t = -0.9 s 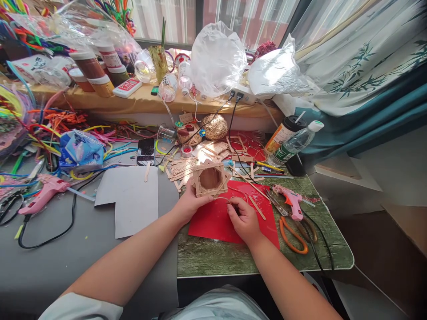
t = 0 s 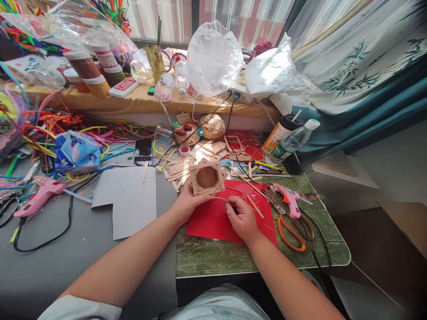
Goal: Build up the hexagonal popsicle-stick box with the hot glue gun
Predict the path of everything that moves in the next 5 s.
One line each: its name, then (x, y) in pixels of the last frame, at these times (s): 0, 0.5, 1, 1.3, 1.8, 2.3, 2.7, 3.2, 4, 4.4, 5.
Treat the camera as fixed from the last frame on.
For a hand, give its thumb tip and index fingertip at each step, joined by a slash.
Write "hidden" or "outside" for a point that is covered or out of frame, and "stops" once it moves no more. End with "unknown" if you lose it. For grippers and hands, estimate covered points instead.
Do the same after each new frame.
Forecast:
hexagonal popsicle-stick box: (207, 178) (199, 174) (205, 179) (205, 176) (196, 167) (187, 162) (181, 170) (175, 170) (179, 169) (183, 171) (172, 191)
piece of twine: (223, 200) (220, 203) (219, 211) (219, 210) (218, 208) (217, 213) (224, 216) (227, 217) stops
left hand: (212, 196)/(203, 176) (204, 191)/(209, 174) (198, 199)/(209, 180) (199, 195)/(210, 182) (194, 184)/(200, 171) (176, 178)/(190, 168) (167, 189)/(192, 174) (170, 186)/(190, 175) (170, 190)/(193, 176) (173, 190)/(196, 178) (192, 186)/(195, 194)
right hand: (227, 204)/(225, 206) (225, 209)/(223, 213) (223, 215)/(222, 220) (223, 215)/(222, 219) (223, 213)/(224, 221) (222, 216)/(221, 219) (227, 210)/(224, 208) (229, 206)/(228, 209) (230, 202)/(230, 210) stops

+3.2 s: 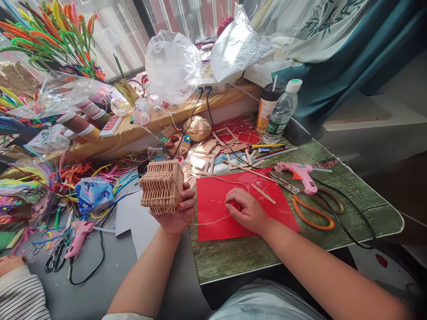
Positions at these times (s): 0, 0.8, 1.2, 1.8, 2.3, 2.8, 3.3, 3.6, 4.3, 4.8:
hexagonal popsicle-stick box: (161, 187) (164, 186) (168, 186) (167, 206) (184, 194) (204, 186) (214, 192) (215, 191) (198, 186) (200, 186)
piece of twine: (223, 218) (226, 218) (226, 218) (226, 218) (227, 220) (230, 221) (226, 231) stops
left hand: (157, 205)/(181, 186) (157, 208)/(183, 186) (159, 208)/(186, 187) (185, 196)/(191, 202) (177, 198)/(195, 193) (211, 202)/(202, 184) (219, 211)/(206, 185) (218, 211)/(207, 185) unknown
right hand: (228, 205)/(228, 208) (229, 200)/(232, 208) (229, 200)/(232, 207) (229, 200)/(232, 208) (229, 199)/(232, 208) (228, 200)/(228, 200) (230, 196)/(229, 183) (230, 196)/(229, 184) (208, 209)/(215, 182) (217, 194)/(217, 182)

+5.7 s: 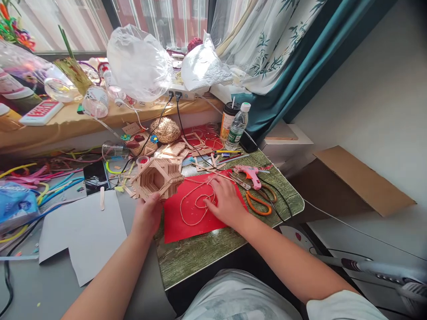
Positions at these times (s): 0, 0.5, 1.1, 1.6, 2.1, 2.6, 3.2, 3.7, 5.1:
hexagonal popsicle-stick box: (157, 179) (159, 181) (166, 184) (152, 180) (143, 182) (174, 190) (182, 193) (170, 185) (177, 193)
piece of twine: (200, 203) (197, 205) (210, 135) (198, 93) (201, 175) (202, 210) (209, 222) stops
pink hot glue gun: (251, 173) (251, 173) (251, 173) (251, 173) (251, 173) (251, 173) (251, 173) (254, 169) (212, 214)
left hand: (159, 191)/(154, 176) (162, 192)/(159, 178) (161, 193)/(155, 178) (152, 191)/(141, 177) (143, 191)/(132, 176) (168, 193)/(171, 181) (182, 202)/(166, 180) (169, 192)/(161, 178) (174, 197)/(166, 183)
right hand: (205, 200)/(207, 182) (200, 214)/(202, 216) (219, 110)/(220, 116) outside unknown

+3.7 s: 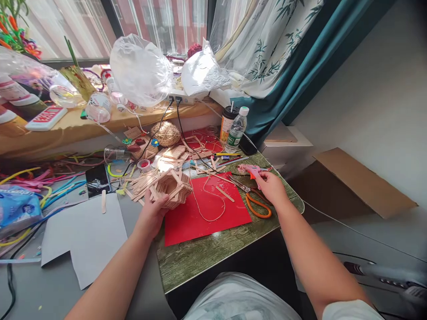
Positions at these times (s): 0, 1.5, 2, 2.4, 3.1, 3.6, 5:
hexagonal popsicle-stick box: (171, 188) (177, 196) (179, 199) stops
pink hot glue gun: (254, 172) (194, 219) (184, 226) (181, 227) stops
left hand: (169, 194)/(161, 181) (175, 200)/(167, 185) (181, 206)/(172, 186) (183, 208)/(173, 186) stops
right hand: (253, 176)/(255, 179) (213, 224)/(213, 220) (208, 229)/(217, 233) stops

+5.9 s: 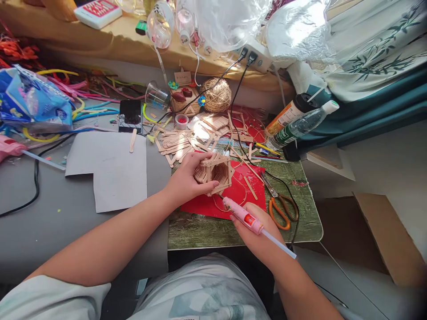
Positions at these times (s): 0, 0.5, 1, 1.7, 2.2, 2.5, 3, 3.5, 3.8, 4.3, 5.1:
hexagonal popsicle-stick box: (213, 173) (214, 173) (213, 174) (214, 174) (215, 175) (215, 175) (214, 174) (214, 175) (216, 176) (217, 178) (219, 180)
pink hot glue gun: (244, 216) (246, 214) (244, 214) (243, 215) (241, 217) (241, 217) (241, 219) (272, 208) (266, 206) (261, 204) (262, 204)
left hand: (214, 183)/(212, 157) (215, 183)/(213, 157) (215, 183)/(213, 156) (216, 186)/(214, 157) (218, 189)/(215, 159) (218, 188)/(215, 159) (217, 186)/(214, 158) (207, 179)/(213, 158) (209, 181)/(215, 160) (212, 184)/(218, 162) (216, 188)/(221, 165)
right hand: (234, 215)/(244, 224) (237, 214)/(248, 225) (235, 215)/(243, 223) (235, 215)/(246, 225) (238, 219)/(247, 228) (239, 220)/(249, 229) (237, 220)/(246, 229) (254, 209)/(253, 208) (250, 206)/(253, 212) (248, 205)/(254, 215) (249, 206)/(260, 219)

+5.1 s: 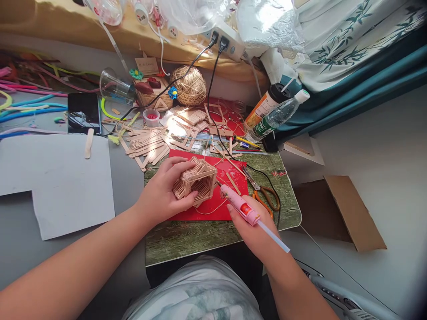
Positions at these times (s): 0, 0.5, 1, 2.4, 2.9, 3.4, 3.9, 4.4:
hexagonal popsicle-stick box: (196, 182) (197, 183) (197, 183) (173, 158) (175, 160) (178, 162) (183, 167) (174, 158)
piece of twine: (206, 213) (206, 213) (206, 213) (206, 213) (206, 213) (206, 213) (206, 213) (222, 190)
pink hot glue gun: (241, 205) (240, 205) (239, 207) (287, 172) stops
right hand: (231, 206)/(243, 218) (231, 207)/(243, 219) (229, 207)/(242, 220) (277, 176)/(279, 171) unknown

